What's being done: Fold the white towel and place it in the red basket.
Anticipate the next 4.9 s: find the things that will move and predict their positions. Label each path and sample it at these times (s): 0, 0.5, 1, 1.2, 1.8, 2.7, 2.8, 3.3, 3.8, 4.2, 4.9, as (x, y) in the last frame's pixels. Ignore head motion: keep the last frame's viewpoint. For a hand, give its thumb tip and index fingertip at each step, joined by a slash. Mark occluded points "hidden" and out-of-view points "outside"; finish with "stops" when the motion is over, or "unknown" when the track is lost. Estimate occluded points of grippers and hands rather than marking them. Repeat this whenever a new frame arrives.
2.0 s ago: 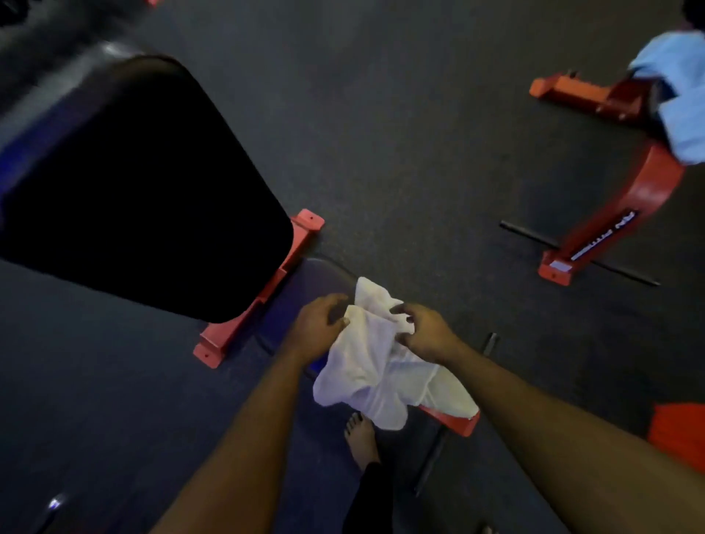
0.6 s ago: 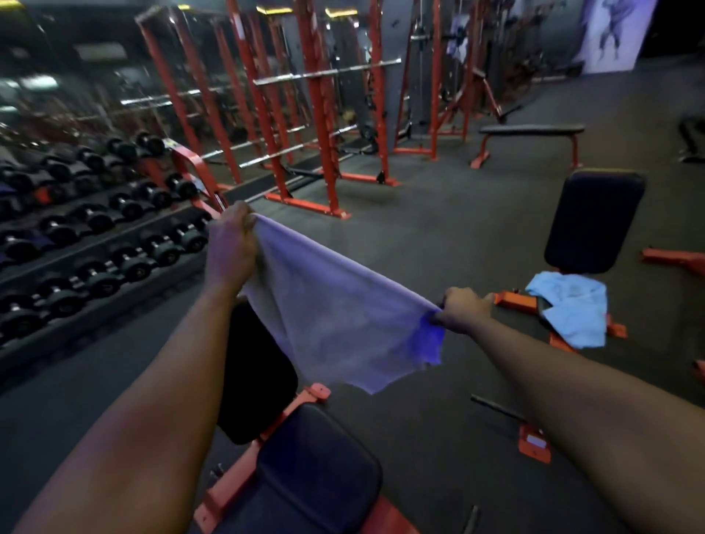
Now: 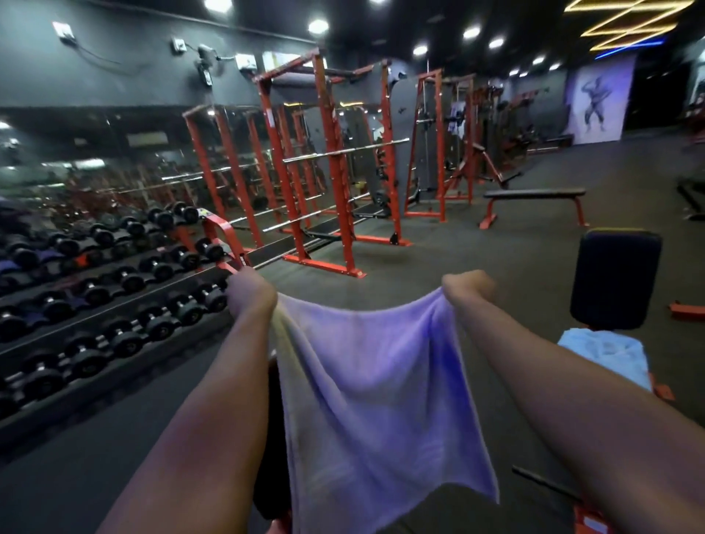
white towel: (374, 407) (372, 411) (366, 379) (385, 384) (328, 398) outside outside outside (563, 524) outside outside
left hand: (258, 289)/(251, 288) (348, 288)/(341, 284) (326, 293)/(333, 274) (334, 372)/(338, 348) (275, 376)/(274, 375) (336, 503)/(323, 487) (342, 515)/(319, 506) (368, 479)/(360, 472) (533, 444)/(514, 433) outside outside
right hand: (447, 285)/(456, 292) (365, 320)/(361, 319) (357, 295)/(373, 303) (370, 270)/(370, 281) (366, 358)/(370, 354) (401, 507)/(415, 488) (394, 520)/(422, 507) (415, 496)/(429, 496) (618, 489)/(648, 490) outside outside

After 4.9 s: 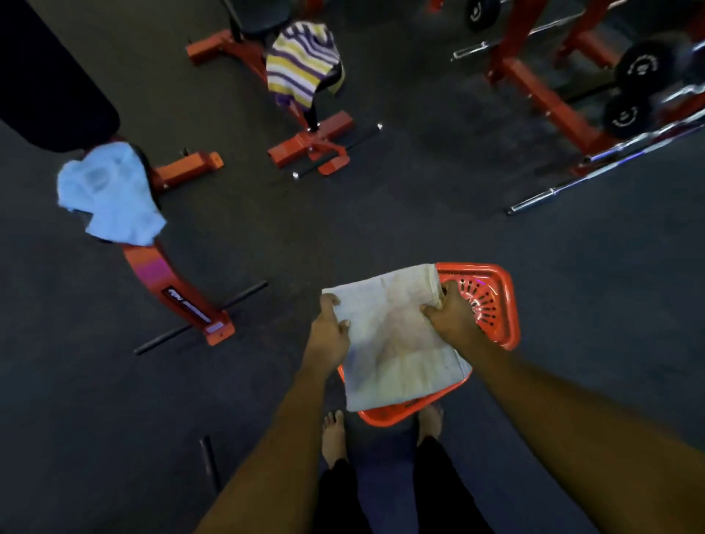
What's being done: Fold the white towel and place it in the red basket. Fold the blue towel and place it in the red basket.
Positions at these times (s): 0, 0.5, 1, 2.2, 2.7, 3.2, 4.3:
white towel: (394, 337) (385, 352) (385, 352) hidden hidden hidden hidden
left hand: (343, 322)/(338, 302) (356, 334)/(342, 327) (198, 302)/(187, 293) outside (74, 208)/(73, 201) (84, 212)/(80, 211) (93, 216)/(100, 214)
right hand: (423, 309)/(438, 292) (421, 299)/(425, 295) (290, 253)/(287, 250) (49, 186)/(54, 180) (101, 207)/(105, 196) (92, 196)/(97, 201) (102, 222)/(114, 212)

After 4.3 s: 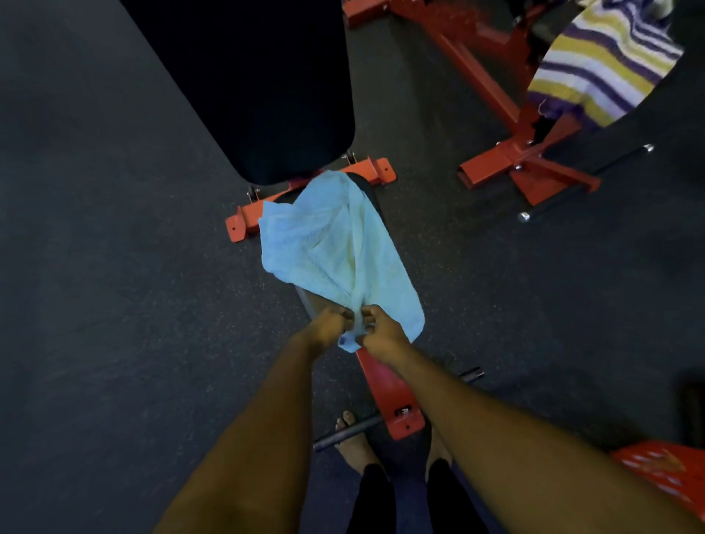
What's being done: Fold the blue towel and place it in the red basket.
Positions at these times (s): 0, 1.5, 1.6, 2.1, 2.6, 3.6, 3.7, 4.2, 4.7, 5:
blue towel: (342, 255) (404, 169) (487, 115) hidden outside hidden outside hidden outside outside

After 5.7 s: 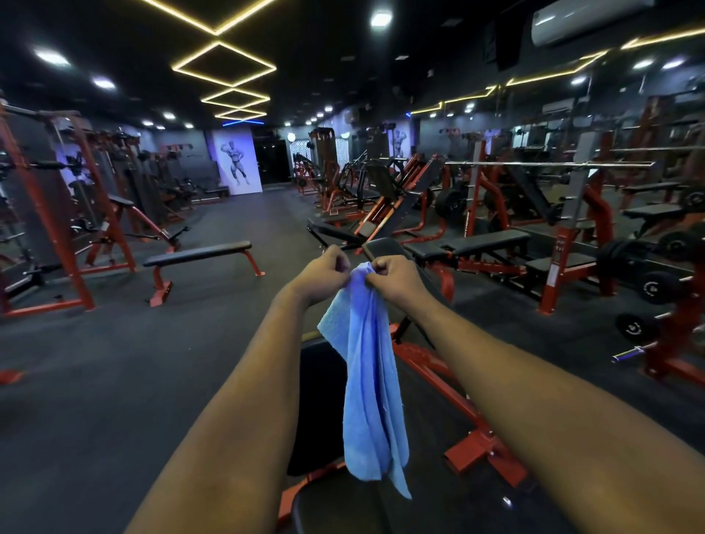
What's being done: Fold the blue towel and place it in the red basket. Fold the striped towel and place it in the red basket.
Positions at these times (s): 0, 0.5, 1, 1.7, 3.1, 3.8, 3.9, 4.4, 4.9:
blue towel: (369, 374) (366, 410) (341, 416) (345, 523) outside outside outside outside hidden
left hand: (345, 282)/(350, 271) (303, 321)/(295, 324) (307, 407)/(297, 415) (308, 487)/(305, 479) (619, 531)/(580, 497) outside outside outside (649, 381)/(637, 377)
right hand: (369, 280)/(372, 287) (401, 298)/(400, 304) (398, 398)/(391, 400) (382, 491)/(382, 480) outside outside outside outside outside

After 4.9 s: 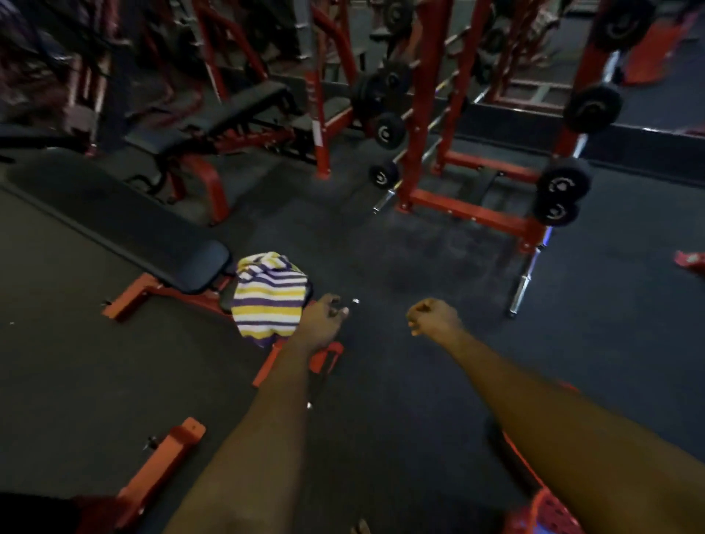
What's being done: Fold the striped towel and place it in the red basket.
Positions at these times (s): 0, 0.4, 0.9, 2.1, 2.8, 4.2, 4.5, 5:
purple, yellow and white striped towel: (270, 297) (270, 297) (273, 302) (225, 195) (228, 178) (206, 174) (192, 177) (207, 169)
left hand: (346, 312)/(340, 304) (259, 264)/(255, 263) (249, 271)/(231, 267) (107, 153)/(114, 148) (62, 119)/(50, 110) (66, 70)/(60, 80) (79, 65)/(45, 51) (0, 116)/(4, 109)
right hand: (409, 318)/(409, 321) (313, 265)/(315, 265) (281, 265)/(278, 266) (232, 157)/(255, 151) (281, 162)/(302, 155) (263, 162)/(283, 137) (241, 189)/(262, 183) (304, 126)/(309, 130)

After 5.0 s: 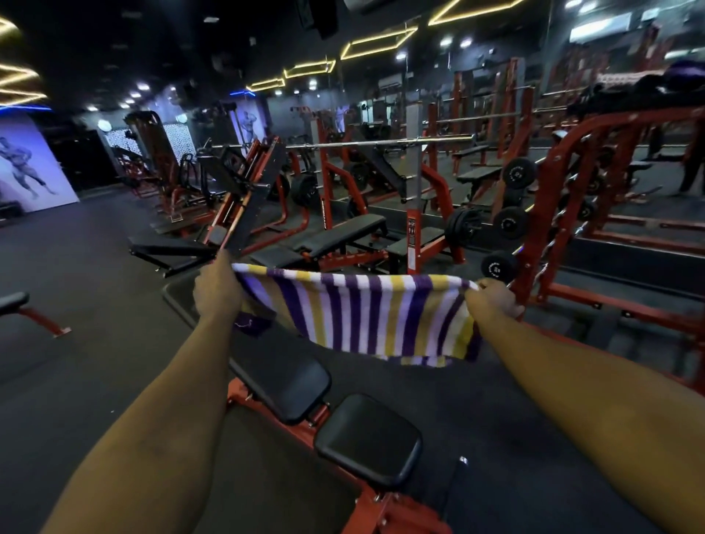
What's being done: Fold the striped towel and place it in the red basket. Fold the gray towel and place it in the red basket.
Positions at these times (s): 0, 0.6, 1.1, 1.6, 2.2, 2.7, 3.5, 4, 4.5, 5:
purple, yellow and white striped towel: (355, 314) (372, 372) (366, 337) (406, 337) (530, 372) outside outside outside outside outside
left hand: (225, 275)/(229, 269) (265, 293)/(243, 286) (348, 241)/(345, 253) (345, 329)/(340, 320) (491, 288)/(480, 272) outside unknown
right hand: (473, 289)/(475, 291) (431, 290)/(453, 292) (346, 287)/(348, 278) (433, 269)/(417, 258) (668, 383)/(636, 352) outside unknown

